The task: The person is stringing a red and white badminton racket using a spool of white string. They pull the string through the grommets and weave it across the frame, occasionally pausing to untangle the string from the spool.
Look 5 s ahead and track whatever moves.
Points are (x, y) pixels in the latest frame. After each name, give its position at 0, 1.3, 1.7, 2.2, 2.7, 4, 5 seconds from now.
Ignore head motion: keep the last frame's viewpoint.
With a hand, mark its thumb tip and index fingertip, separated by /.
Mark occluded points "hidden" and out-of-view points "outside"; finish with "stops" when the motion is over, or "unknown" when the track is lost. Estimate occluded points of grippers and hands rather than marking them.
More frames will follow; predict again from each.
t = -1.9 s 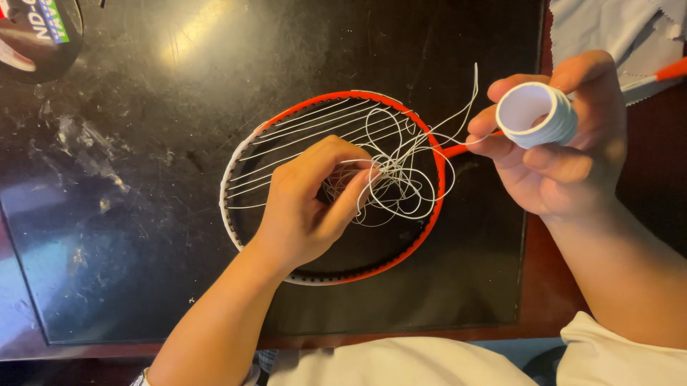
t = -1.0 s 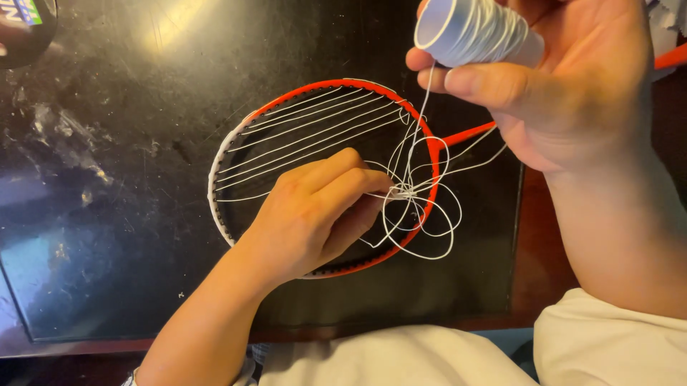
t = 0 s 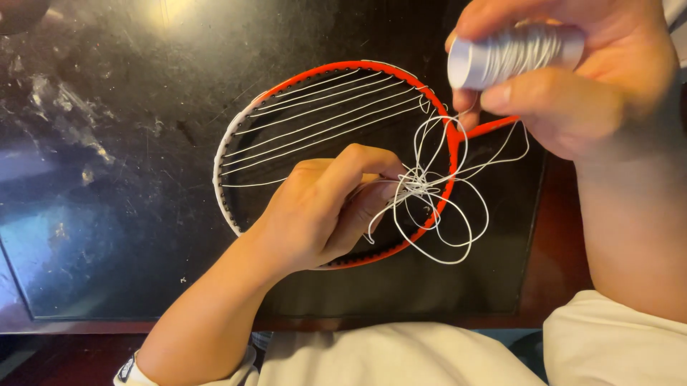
spool of white string: (515, 56) hidden hidden (466, 184) (474, 166) (478, 174) (484, 170)
tangle of loose white string: (421, 188) (414, 197) (409, 205) (404, 198) (379, 171) (405, 158) (389, 139)
left hand: (396, 188)/(392, 171) (390, 197)/(388, 183) (390, 195)/(387, 186) (386, 186)/(383, 176) (313, 158)/(272, 141) (406, 214)/(397, 187) (385, 194)/(376, 183)
right hand: (502, 92)/(478, 35) (454, 174)/(446, 161) (435, 212)/(430, 194) (429, 208)/(418, 188) (418, 188)/(419, 167) (443, 209)/(430, 184) (459, 209)/(422, 167)

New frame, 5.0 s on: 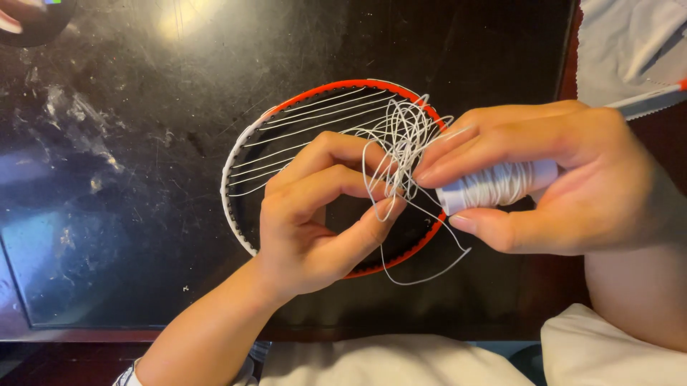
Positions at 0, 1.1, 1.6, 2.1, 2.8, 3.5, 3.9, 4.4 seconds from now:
spool of white string: (496, 184) (458, 172) (451, 173) (432, 170) (403, 175) (278, 182) (122, 190) (493, 161)
tangle of loose white string: (401, 150) (377, 163) (380, 167) (383, 180) (383, 161) (428, 98) (417, 100) (385, 204)
left hand: (395, 204)/(387, 194) (372, 193)/(365, 182) (382, 193)/(368, 183) (414, 254)/(377, 177) (397, 205)/(386, 152) (292, 230)/(284, 158) (35, 255)/(143, 199) (480, 221)/(473, 124)
right hand: (469, 222)/(435, 180) (446, 202)/(427, 166) (444, 211)/(425, 151) (429, 204)/(415, 150) (420, 191)/(404, 142) (504, 75)/(499, 42) (526, 57)/(513, 26) (538, 257)/(561, 36)

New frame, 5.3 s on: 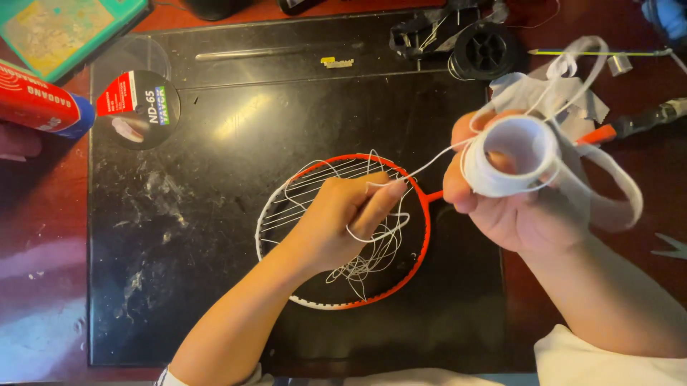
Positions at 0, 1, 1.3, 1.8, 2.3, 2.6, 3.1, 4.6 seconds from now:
spool of white string: (510, 157) (430, 184) (454, 141) (423, 215) (443, 164) (449, 197) (485, 232) (489, 240)
tangle of loose white string: (370, 241) (373, 229) (384, 214) (377, 189) (349, 181) (332, 174) (317, 183) (384, 186)
left hand: (395, 179)/(377, 207) (427, 222)/(422, 153) (389, 185)/(395, 181) (380, 214)/(372, 208) (425, 233)/(416, 223) (420, 222)/(427, 212) (429, 232)/(425, 222) (424, 229)/(406, 213)
right hand: (526, 191)/(484, 124) (482, 186)/(444, 160) (506, 148)/(464, 119) (433, 237)/(415, 207) (443, 189)/(447, 150) (469, 231)/(472, 179) (509, 262)/(524, 213) (511, 264)/(508, 212)

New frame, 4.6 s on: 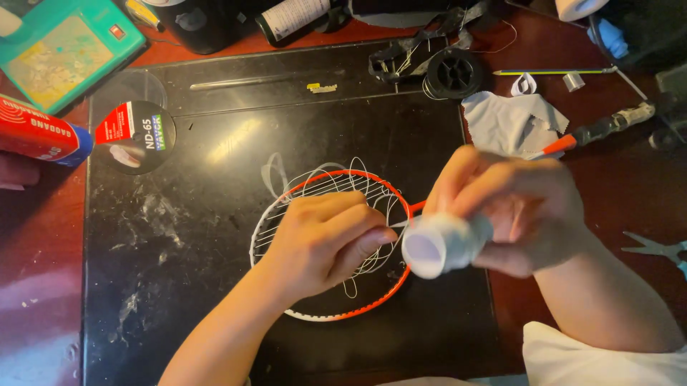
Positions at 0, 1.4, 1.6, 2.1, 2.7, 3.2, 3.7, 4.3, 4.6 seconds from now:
spool of white string: (445, 243) (418, 177) (444, 271) (425, 258) (415, 212) (409, 270) (406, 249) (410, 238) (403, 204)
tangle of loose white string: (354, 204) (336, 193) (331, 193) (329, 194) (335, 196) (349, 208) (334, 192) (326, 194) (316, 176)
left hand: (393, 240)/(376, 227) (410, 247)/(393, 240) (409, 258)/(393, 241) (401, 254)/(395, 238) (416, 274)/(392, 261) (399, 254)/(380, 239) (389, 231)/(379, 223) (389, 220)/(384, 223) (396, 227)/(379, 225)
right hand: (467, 264)/(457, 217) (429, 201)/(439, 166) (465, 291)/(467, 246) (438, 275)/(418, 247) (433, 233)/(425, 209) (442, 285)/(423, 261) (432, 269)/(419, 243) (435, 263)/(435, 231) (414, 232)/(417, 207)

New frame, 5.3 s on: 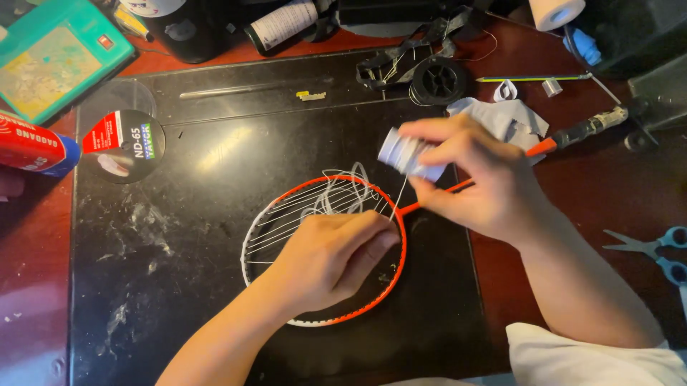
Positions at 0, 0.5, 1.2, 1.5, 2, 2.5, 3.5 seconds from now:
spool of white string: (412, 155) (408, 159) (396, 191) (399, 159) (409, 162) (403, 168) (438, 172)
tangle of loose white string: (341, 195) (346, 209) (365, 223) (360, 201) (351, 201) (356, 206) (363, 208)
left hand: (395, 248)/(389, 240) (384, 228)/(385, 215) (390, 232)/(389, 208) (373, 220)/(375, 178) (340, 195)/(343, 183) (347, 197)/(348, 188) (349, 198)/(355, 194)
right hand: (414, 177)/(431, 160) (406, 181)/(434, 164) (420, 215)/(428, 186) (399, 182)/(413, 168) (404, 184)/(429, 161) (403, 192)/(407, 149) (420, 184)/(425, 160)

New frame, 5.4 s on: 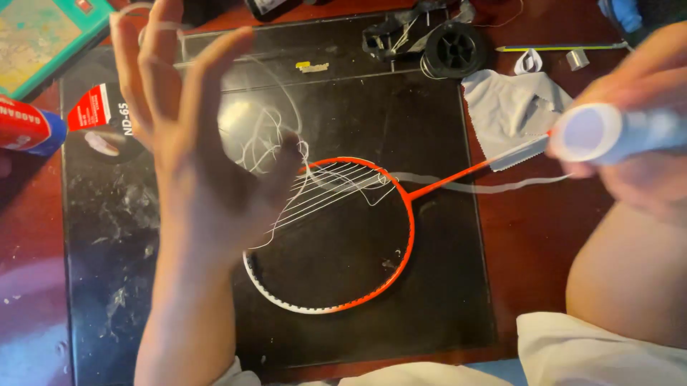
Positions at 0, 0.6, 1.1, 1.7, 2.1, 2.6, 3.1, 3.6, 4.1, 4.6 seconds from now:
spool of white string: hidden (465, 173) (441, 145) (409, 135) (449, 196) (419, 207) (428, 143) (459, 176) (468, 121) (467, 183)
tangle of loose white string: (263, 150) (298, 138) (298, 138) (364, 168) (389, 134) (418, 146) (384, 202) (369, 196) (382, 174) (401, 145)
left hand: (292, 139)/(254, 54) (417, 198)/(380, 92) (428, 176)/(424, 120) (399, 159)/(410, 111) (411, 220)/(419, 169) (396, 224)/(408, 176) (401, 175)/(394, 136) (422, 199)/(420, 150) (419, 204)/(417, 175) (419, 194)/(423, 177)

